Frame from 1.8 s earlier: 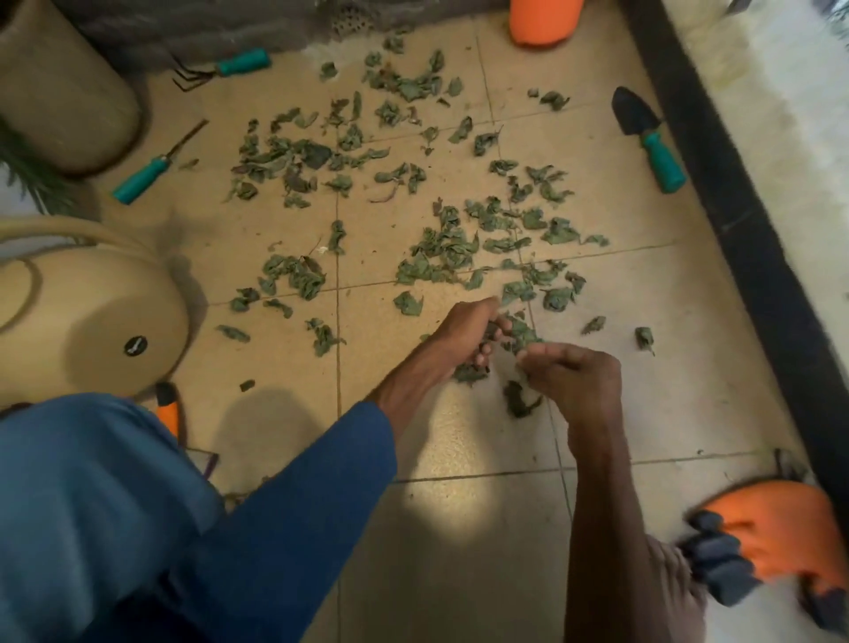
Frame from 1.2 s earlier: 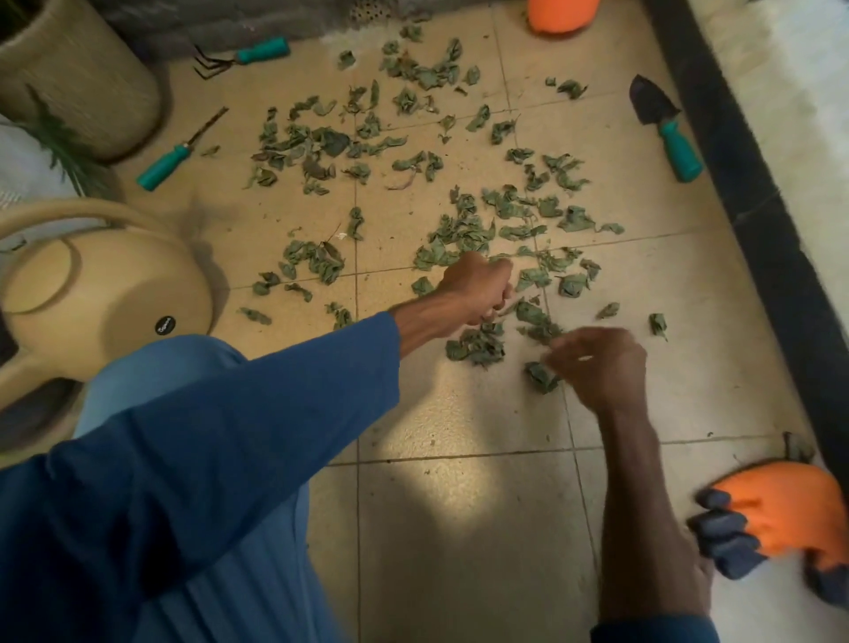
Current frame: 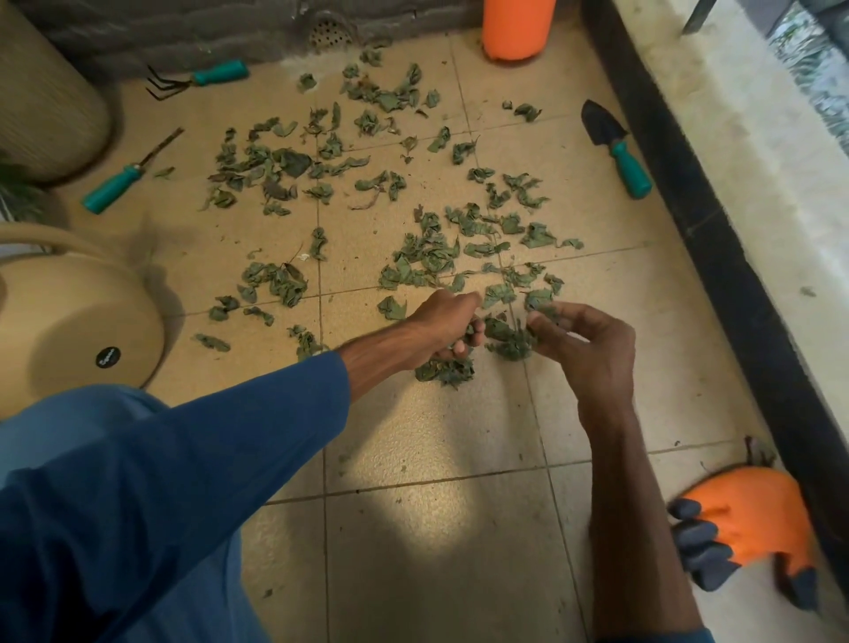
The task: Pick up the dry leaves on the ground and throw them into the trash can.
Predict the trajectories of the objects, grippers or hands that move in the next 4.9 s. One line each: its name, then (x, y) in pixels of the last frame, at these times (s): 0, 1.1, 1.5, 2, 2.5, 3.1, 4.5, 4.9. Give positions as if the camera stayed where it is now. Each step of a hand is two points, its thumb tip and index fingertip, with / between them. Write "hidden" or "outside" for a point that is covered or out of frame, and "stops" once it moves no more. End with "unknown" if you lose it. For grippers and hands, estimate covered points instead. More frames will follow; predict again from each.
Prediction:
bunch of dry green leaves: (470, 330) (496, 326) (480, 311) (483, 310) (471, 315) (475, 322) (467, 334) (473, 344)
left hand: (476, 299)/(481, 327) (495, 299)/(504, 317) (486, 286)/(492, 303) (490, 286)/(494, 302) (477, 295)/(481, 310) (485, 301)/(487, 317) (490, 329)/(487, 332) (497, 327)/(513, 345)
right hand: (534, 317)/(543, 309) (518, 315)/(526, 310) (620, 331)/(619, 322) (569, 322)/(566, 319) (550, 341)/(558, 318) (524, 372)/(537, 352) (546, 327)/(545, 306) (538, 309)/(539, 292)

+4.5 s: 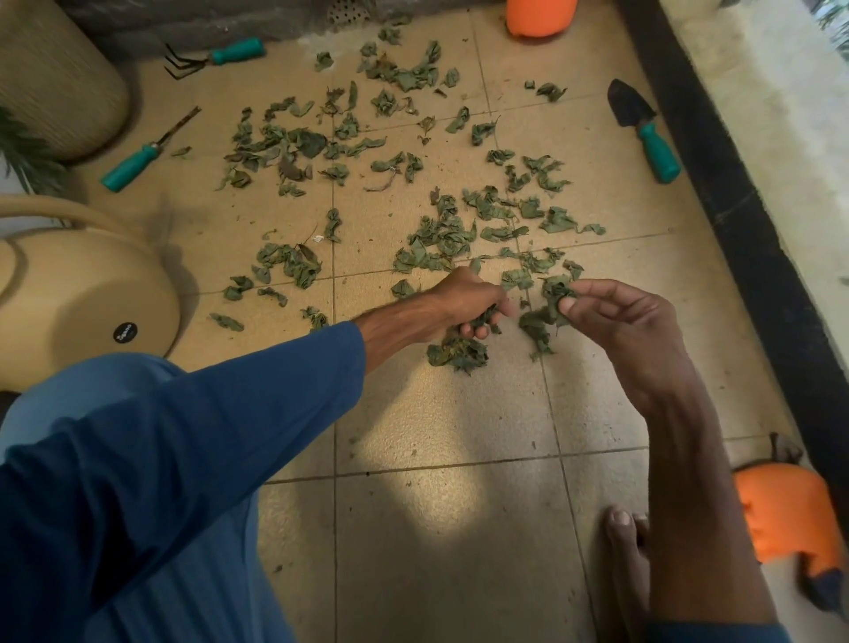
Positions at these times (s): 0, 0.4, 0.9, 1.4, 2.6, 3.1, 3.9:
left hand: (506, 313)/(503, 317) (513, 311)/(529, 330) (516, 301)/(516, 314) (512, 293)/(530, 308) (492, 290)/(499, 303) (486, 289)/(492, 312) (499, 304)/(504, 326)
right hand: (566, 310)/(566, 290) (558, 292)/(560, 274) (550, 289)/(548, 270) (522, 290)/(531, 273) (487, 307)/(477, 296) (555, 320)/(563, 310) (566, 318)/(570, 309)

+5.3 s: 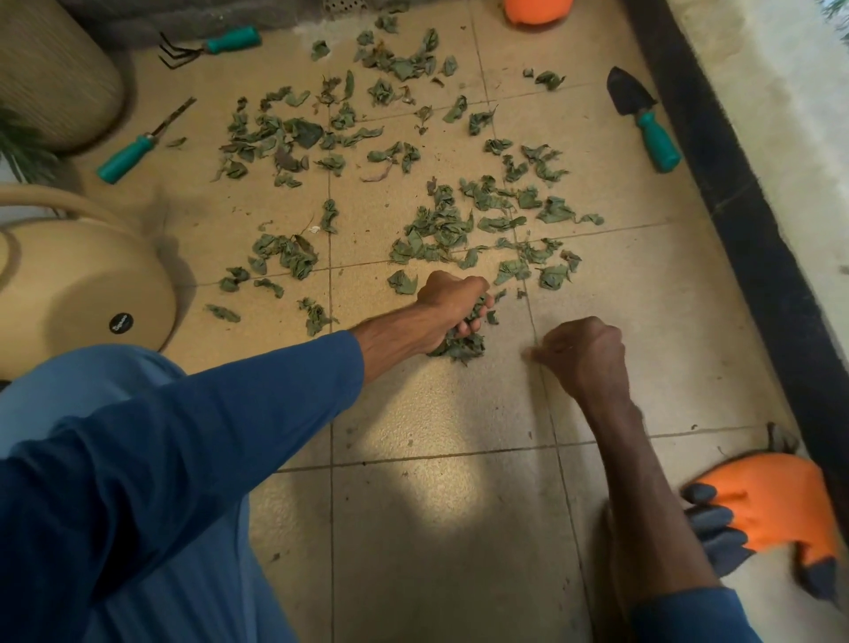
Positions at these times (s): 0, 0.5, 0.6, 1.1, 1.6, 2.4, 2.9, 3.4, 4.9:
bunch of dry green leaves: (472, 313) (464, 318) (457, 311) (420, 267) (423, 228) (455, 245) (452, 241) (451, 227) (383, 220)
right hand: (530, 352)/(544, 346) (516, 316)/(516, 310) (496, 298)/(494, 293) (479, 251)/(463, 242) (484, 332)/(483, 320) (492, 265)/(491, 245) (459, 231)/(435, 209) (489, 279)/(485, 257) (430, 269)/(428, 271)

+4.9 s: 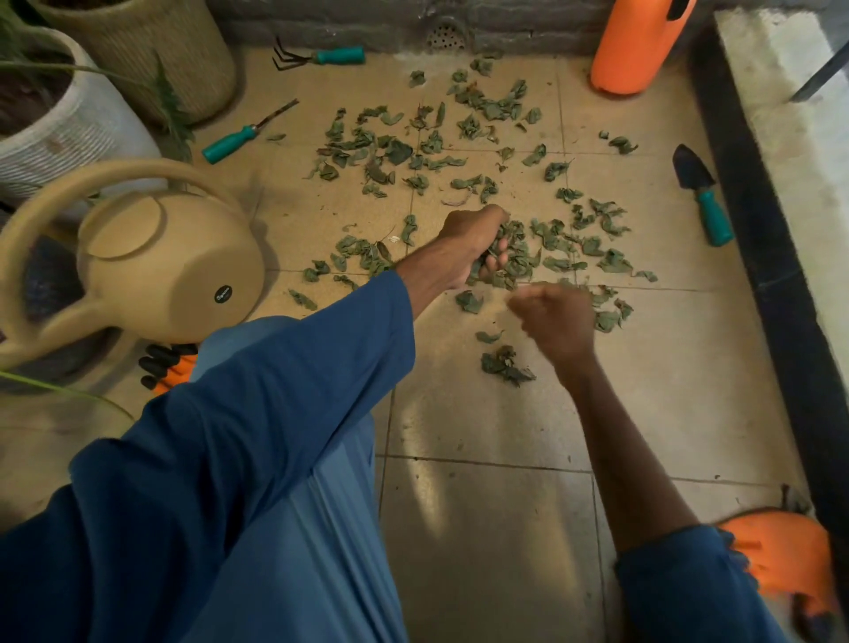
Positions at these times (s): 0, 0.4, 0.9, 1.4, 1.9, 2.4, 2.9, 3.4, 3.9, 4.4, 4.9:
bunch of dry green leaves: (490, 251) (483, 256) (494, 258) (496, 262) (501, 265) (500, 266) (498, 266) (510, 268) (517, 270) (522, 274) (539, 290)
small clump of dry leaves: (507, 366) (507, 366) (507, 366) (507, 366) (507, 366) (507, 366) (507, 366) (507, 366) (517, 360) (544, 340) (549, 290)
left hand: (502, 222)/(508, 240) (496, 224)/(500, 244) (507, 228)/(508, 244) (512, 230)/(515, 251) (520, 235)/(520, 250) (519, 236)/(518, 253) (517, 234)/(517, 252) (529, 240)/(531, 259) (537, 245)/(539, 263) (542, 248)/(542, 267) (556, 249)/(556, 275)
right hand: (515, 297)/(513, 299) (487, 339)/(489, 321) (559, 327)/(551, 325) (540, 333)/(530, 334) (555, 343)/(552, 336) (542, 352)/(537, 345) (538, 330)/(531, 325) (565, 362)/(557, 357) (535, 380)/(527, 375) (565, 363)/(562, 348) (556, 283)/(560, 261)

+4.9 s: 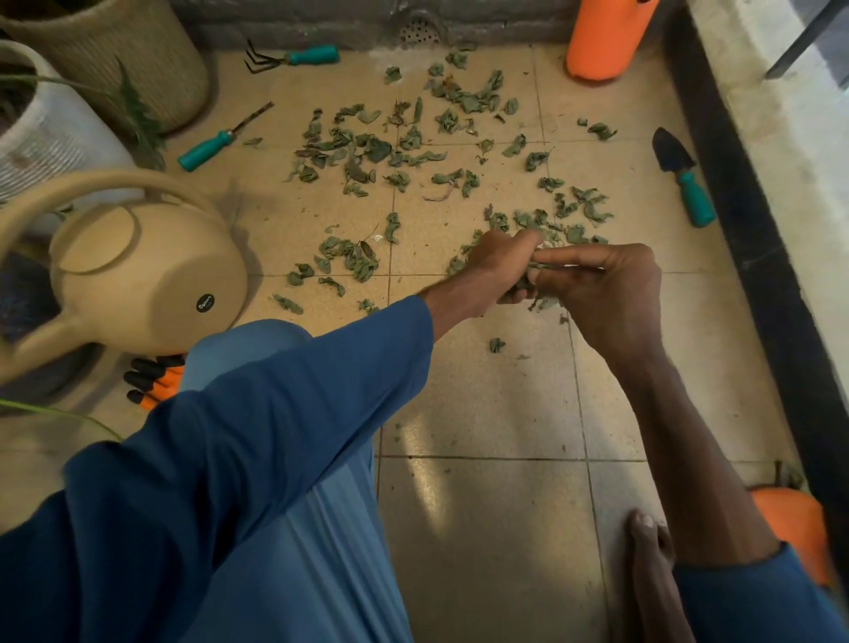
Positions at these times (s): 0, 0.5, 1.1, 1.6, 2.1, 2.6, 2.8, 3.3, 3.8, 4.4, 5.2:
bunch of dry green leaves: (523, 280) (514, 287) (507, 275) (498, 276) (492, 271) (481, 245) (486, 234) (521, 237) (543, 268) (555, 266) (550, 260)
left hand: (537, 238)/(539, 265) (532, 254)/(541, 276) (522, 248)/(524, 263) (510, 246)/(505, 265) (496, 241)/(491, 268) (467, 215)/(475, 240) (476, 206)/(484, 234) (528, 201)/(516, 229) (556, 240)/(544, 258) (573, 240)/(558, 256) (567, 235)/(556, 252)
right hand: (537, 272)/(540, 249) (528, 262)/(527, 246) (528, 263)/(535, 254) (485, 345)/(479, 330) (527, 268)/(532, 256) (504, 235)/(485, 214) (497, 222)/(495, 211) (592, 253)/(581, 248) (618, 308)/(624, 299) (591, 323)/(590, 318) (610, 305)/(607, 299)

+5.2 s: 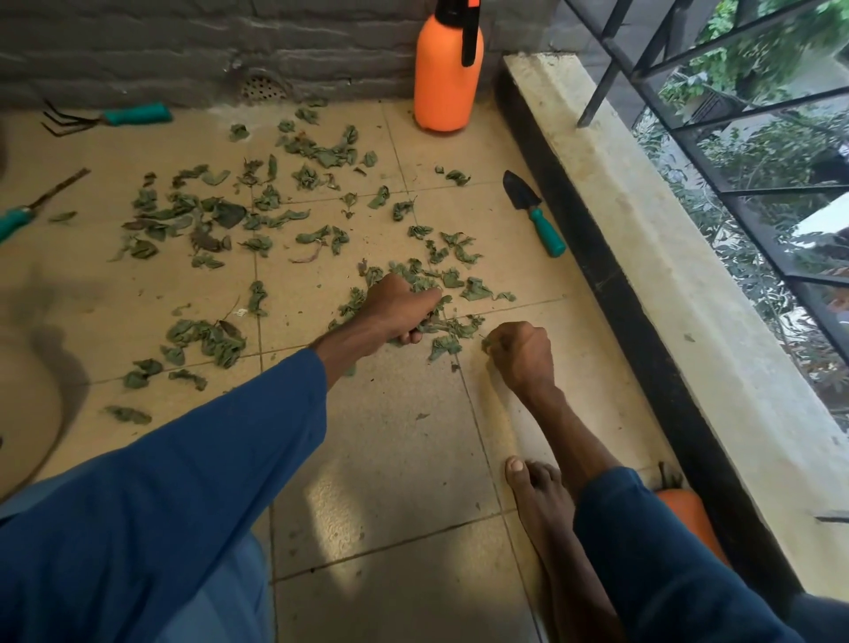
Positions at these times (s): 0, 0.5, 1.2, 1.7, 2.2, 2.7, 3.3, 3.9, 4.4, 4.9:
bunch of dry green leaves: (423, 320) (414, 322) (411, 321) (387, 317) (385, 317) (373, 309) (373, 303) (378, 304) (366, 302) (367, 301)
sprig of dry green leaves: (462, 326) (459, 327) (474, 319) (447, 286) (410, 268) (386, 264) (388, 281) hidden hidden hidden
left hand: (435, 292)/(427, 310) (428, 288)/(415, 303) (425, 293)/(416, 310) (394, 294)/(392, 309) (392, 295)/(408, 312) (379, 286)/(399, 301) (365, 285)/(397, 307) (367, 277)/(388, 294) (347, 268)/(374, 284) (349, 281)/(369, 284)
right hand: (494, 345)/(491, 339) (464, 333)/(463, 326) (489, 328)/(488, 316) (463, 295)/(460, 277) (431, 268)/(427, 246) (405, 276)/(399, 253) (409, 292)/(400, 271) (404, 317)/(381, 312) (372, 313)/(358, 309) (452, 348)/(469, 333)

